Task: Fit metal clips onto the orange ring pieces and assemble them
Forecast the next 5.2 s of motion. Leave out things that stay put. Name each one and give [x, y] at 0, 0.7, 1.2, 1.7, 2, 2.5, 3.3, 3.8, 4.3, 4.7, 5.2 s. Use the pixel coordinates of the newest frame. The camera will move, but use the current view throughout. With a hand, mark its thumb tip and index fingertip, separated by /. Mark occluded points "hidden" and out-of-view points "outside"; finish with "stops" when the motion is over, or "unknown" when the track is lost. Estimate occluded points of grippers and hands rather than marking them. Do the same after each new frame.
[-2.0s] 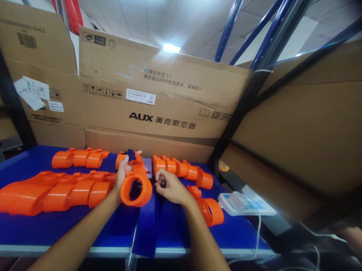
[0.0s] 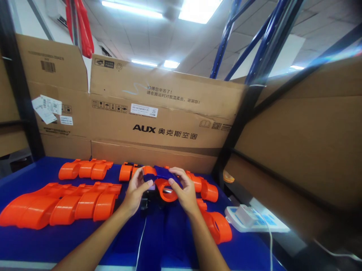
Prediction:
orange ring tape dispenser: [161, 185] [159, 187] [152, 180] [161, 178] [164, 180] [109, 162] [113, 173] stops
orange ring tape dispenser: [105, 204] [105, 204] [105, 204] [105, 204] [105, 204] [105, 204] [107, 205] [133, 201] [157, 198] [139, 184] [143, 191]
long dark blue plastic plate: [165, 174] [163, 178] [160, 185] [167, 170] [173, 164] hidden hidden hidden hidden hidden hidden
left hand: [152, 179]/[147, 168] [149, 179]/[148, 165] [149, 176]/[145, 166] [154, 185]/[149, 162] [161, 194]/[166, 171] [106, 169]/[117, 153] [106, 216]/[121, 193] [124, 218]/[154, 195] [162, 179]/[164, 167] [140, 166]/[141, 161] [144, 172]/[142, 162]
right hand: [170, 178]/[169, 170] [163, 184]/[164, 170] [158, 192]/[160, 174] [168, 179]/[169, 168] [173, 176]/[161, 178] [178, 177]/[159, 178] [176, 177]/[158, 182] [160, 179]/[155, 174] [171, 172]/[167, 172] [171, 187]/[170, 189] [167, 190]/[167, 192]

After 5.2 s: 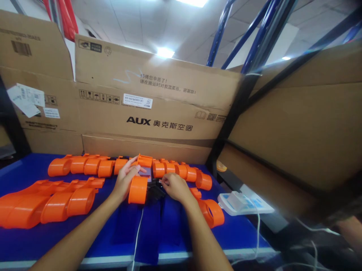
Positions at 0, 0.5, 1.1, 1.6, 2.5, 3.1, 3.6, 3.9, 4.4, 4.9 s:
orange ring tape dispenser: [139, 184] [143, 188] [144, 196] [147, 200] [148, 198] [138, 192] stops
thin silver metal blade: [160, 181] [166, 168] [164, 168] [164, 168] [150, 166] [144, 160] stops
black plastic clip: hidden hidden hidden hidden hidden [159, 189] [159, 191] [166, 178] [159, 190] [158, 182]
left hand: [139, 165]/[138, 155] [142, 169]/[141, 161] [145, 171]/[143, 165] [147, 173]/[145, 165] [147, 172]/[147, 163] [141, 166]/[142, 157] stops
right hand: [164, 182]/[164, 183] [165, 166]/[164, 167] [163, 166]/[160, 169] [164, 166]/[161, 169] [160, 172]/[155, 170] [162, 198]/[152, 181] [162, 198]/[152, 185] [165, 184]/[162, 172] [158, 195]/[151, 188] [157, 185]/[155, 181]

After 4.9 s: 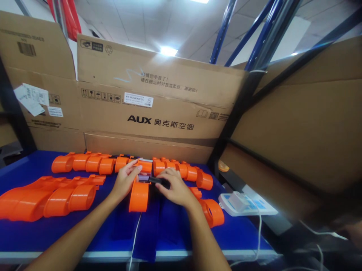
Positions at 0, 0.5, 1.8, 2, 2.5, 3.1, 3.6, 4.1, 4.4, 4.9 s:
orange ring tape dispenser: [140, 190] [146, 197] [133, 183] [134, 185] [136, 189] [140, 194] [144, 197] stops
thin silver metal blade: [145, 160] [146, 161] [134, 155] [136, 156] [139, 158] [146, 161] [147, 163] [148, 165] [149, 165] hidden
black plastic clip: [158, 181] [157, 169] [134, 158] [137, 159] [139, 162] [146, 166] [147, 167] [148, 168] [149, 170] [147, 167]
small dark blue plastic piece: hidden hidden hidden hidden [169, 185] [163, 173] [160, 168] [157, 171] [158, 172] [155, 169]
left hand: [142, 165]/[141, 158] [148, 173]/[148, 162] [136, 162]/[134, 160] [137, 163]/[136, 160] [140, 165]/[139, 160] [145, 170]/[145, 163] [149, 172]/[148, 164] [149, 172]/[148, 165] [150, 173]/[149, 166] [149, 170]/[151, 161]
right hand: [157, 184]/[155, 179] [160, 173]/[158, 166] [155, 180]/[156, 181] [171, 173]/[168, 174] [172, 185]/[171, 184] [167, 170]/[163, 170] [160, 169]/[164, 162] [157, 174]/[161, 178] [156, 176]/[160, 182] [163, 172]/[162, 168]

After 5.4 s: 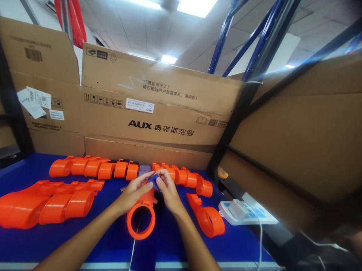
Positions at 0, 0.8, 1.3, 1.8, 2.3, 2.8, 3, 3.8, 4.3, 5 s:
orange ring tape dispenser: [142, 213] [134, 200] [134, 201] [134, 203] [138, 212] [142, 206] [147, 202] [151, 184] [144, 174] [158, 173]
long dark blue plastic plate: hidden [167, 234] [167, 234] [165, 225] [160, 185] [155, 175] [155, 173] [154, 173] [153, 178] [167, 159]
small dark blue plastic piece: [153, 181] [131, 168] [132, 168] [134, 170] [145, 179] [143, 175] [142, 174] hidden hidden hidden
left hand: [153, 184]/[156, 171] [131, 166]/[144, 168] [131, 165]/[140, 170] [134, 168]/[142, 169] [145, 176]/[152, 172] [142, 173]/[148, 167] [142, 173]/[145, 166] [139, 175]/[136, 160] [142, 173]/[135, 160] [154, 194]/[152, 166]
right hand: [157, 177]/[156, 174] [157, 206]/[154, 204] [156, 208]/[153, 205] [158, 195]/[157, 196] [162, 159]/[162, 161] [159, 166]/[153, 167] [159, 167]/[154, 165] [155, 179]/[155, 165] [150, 185]/[154, 166] [169, 170]/[163, 165]

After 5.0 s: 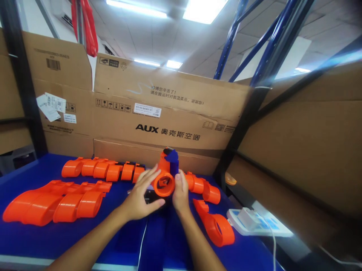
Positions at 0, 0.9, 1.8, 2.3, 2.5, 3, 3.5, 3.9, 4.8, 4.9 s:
orange ring tape dispenser: [165, 178] [123, 192] [105, 201] stops
orange ring tape dispenser: [90, 202] [90, 202] [85, 203] [142, 196] [166, 202] [148, 196] [140, 186] [141, 189] [150, 197] [151, 197]
left hand: [161, 198]/[159, 170] [115, 202]/[131, 179] [80, 209]/[102, 186] [131, 207]/[155, 194] [160, 222]/[181, 203] [158, 173]/[158, 169] [143, 163]/[142, 165] [144, 164]/[144, 161] [153, 172]/[151, 163] [153, 172]/[151, 163]
right hand: [175, 174]/[170, 170] [176, 176]/[159, 176] [175, 176]/[160, 179] [168, 173]/[162, 168] [172, 169]/[167, 171] [169, 171]/[164, 167] [149, 200]/[147, 195] [153, 197]/[153, 196] [173, 171]/[174, 167] [173, 171]/[174, 168]

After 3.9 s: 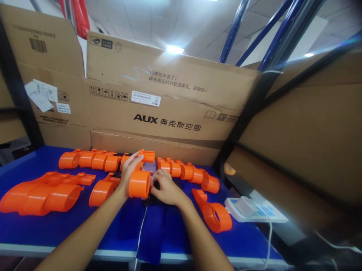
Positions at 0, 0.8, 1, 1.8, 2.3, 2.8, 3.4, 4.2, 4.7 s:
orange ring tape dispenser: [140, 179] [149, 187] [150, 187] [153, 188] [153, 190] [145, 180] [155, 193] [153, 194] [152, 194]
thin silver metal blade: hidden [168, 161] [169, 161] [165, 159] [158, 159] [149, 154] [158, 159] [157, 162] [155, 162]
black plastic clip: hidden hidden hidden hidden hidden [163, 185] [165, 164] [156, 166] [155, 165]
left hand: [143, 155]/[143, 152] [152, 162]/[150, 153] [152, 162]/[150, 153] [153, 163]/[149, 152] [156, 165]/[152, 154] [146, 157]/[142, 151] [159, 169]/[154, 156] [155, 171]/[155, 157] [155, 171]/[154, 156]
right hand: [153, 186]/[153, 186] [173, 161]/[174, 158] [173, 161]/[174, 158] [169, 162]/[170, 160] [165, 167]/[161, 159] [161, 188]/[165, 186] [167, 168]/[166, 161] [174, 170]/[171, 172] [172, 188]/[172, 185]

